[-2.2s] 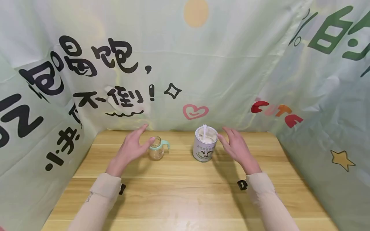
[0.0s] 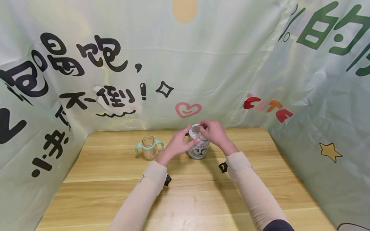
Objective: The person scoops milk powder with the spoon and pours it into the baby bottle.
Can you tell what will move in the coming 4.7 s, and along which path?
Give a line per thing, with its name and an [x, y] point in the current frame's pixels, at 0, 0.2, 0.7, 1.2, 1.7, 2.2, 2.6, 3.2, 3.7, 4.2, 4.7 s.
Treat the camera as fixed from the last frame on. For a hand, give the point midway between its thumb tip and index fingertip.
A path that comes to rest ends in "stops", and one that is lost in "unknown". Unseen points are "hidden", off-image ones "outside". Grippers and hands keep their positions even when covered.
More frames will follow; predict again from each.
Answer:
white plastic measuring spoon: [200, 132] [201, 131] [202, 132] [202, 131] [204, 130] [206, 130] [206, 130] [207, 127] [202, 124] [190, 125] [177, 127]
left hand: [198, 132] [198, 132] [198, 132] [198, 132] [198, 132] [198, 132] [198, 132] [197, 131] [190, 127] [177, 128] [161, 132]
right hand: [203, 127] [204, 128] [205, 129] [206, 128] [213, 123] [216, 123] [218, 123] [219, 121] [214, 118] [201, 118] [187, 120]

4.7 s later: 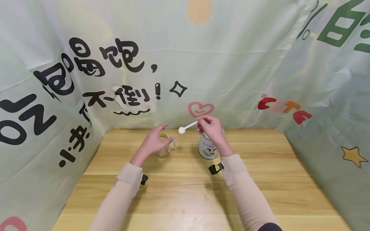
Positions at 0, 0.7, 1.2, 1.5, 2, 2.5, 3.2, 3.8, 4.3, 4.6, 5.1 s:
white plastic measuring spoon: [189, 126] [179, 129] [172, 130] [170, 131] [168, 132] stops
left hand: [174, 130] [165, 135] [163, 138] stops
right hand: [200, 119] [189, 122] [183, 124] [179, 125] [176, 126] [176, 129] [177, 131] [178, 133] stops

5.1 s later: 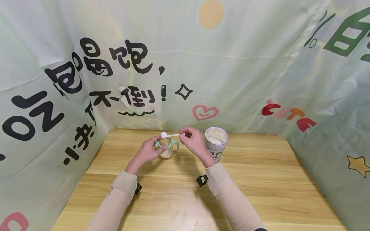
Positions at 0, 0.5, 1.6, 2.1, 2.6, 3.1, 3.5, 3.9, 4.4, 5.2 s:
white plastic measuring spoon: [171, 135] [172, 135] [179, 133] [187, 131] [193, 129] [202, 128] [209, 127] [216, 129] [222, 130] [227, 134]
left hand: [167, 141] [167, 141] [170, 139] [175, 137] [180, 135] [188, 135] [195, 135] [203, 136] [209, 137] [213, 138]
right hand: [183, 135] [184, 136] [191, 131] [199, 128] [207, 127] [215, 125] [223, 126] [231, 127] [237, 128] [242, 133]

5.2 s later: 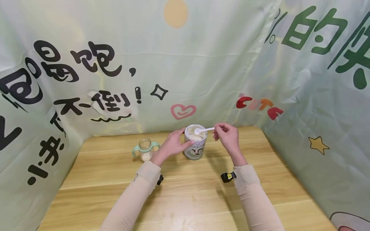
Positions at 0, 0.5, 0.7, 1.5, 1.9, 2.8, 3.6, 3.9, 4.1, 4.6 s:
white plastic measuring spoon: [205, 130] [204, 132] [203, 133] [200, 134] stops
right hand: [218, 127] [215, 129] [213, 129] [207, 130] [204, 132] [202, 135] [202, 132] [202, 132] [202, 131] [206, 128]

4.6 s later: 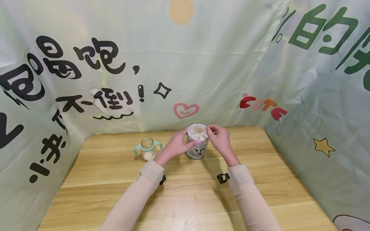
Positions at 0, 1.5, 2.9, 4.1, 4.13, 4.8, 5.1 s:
white plastic measuring spoon: [203, 133] [205, 130] [188, 127] [169, 130] [169, 130] [160, 132] [158, 132]
left hand: [196, 134] [196, 134] [173, 129] [158, 135] [157, 135] [152, 139] [151, 141]
right hand: [210, 128] [219, 126] [202, 122] [182, 124] [182, 124] [173, 125] [170, 126]

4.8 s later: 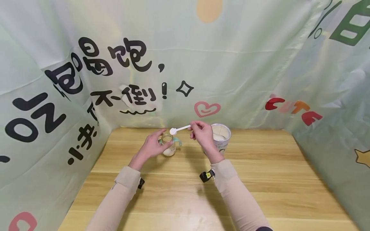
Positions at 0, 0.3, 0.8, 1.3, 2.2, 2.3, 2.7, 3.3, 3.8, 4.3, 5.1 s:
white plastic measuring spoon: [180, 129] [178, 129] [176, 130] [175, 131] [174, 133] stops
right hand: [193, 123] [190, 124] [188, 125] [186, 127] [185, 131] [185, 131] stops

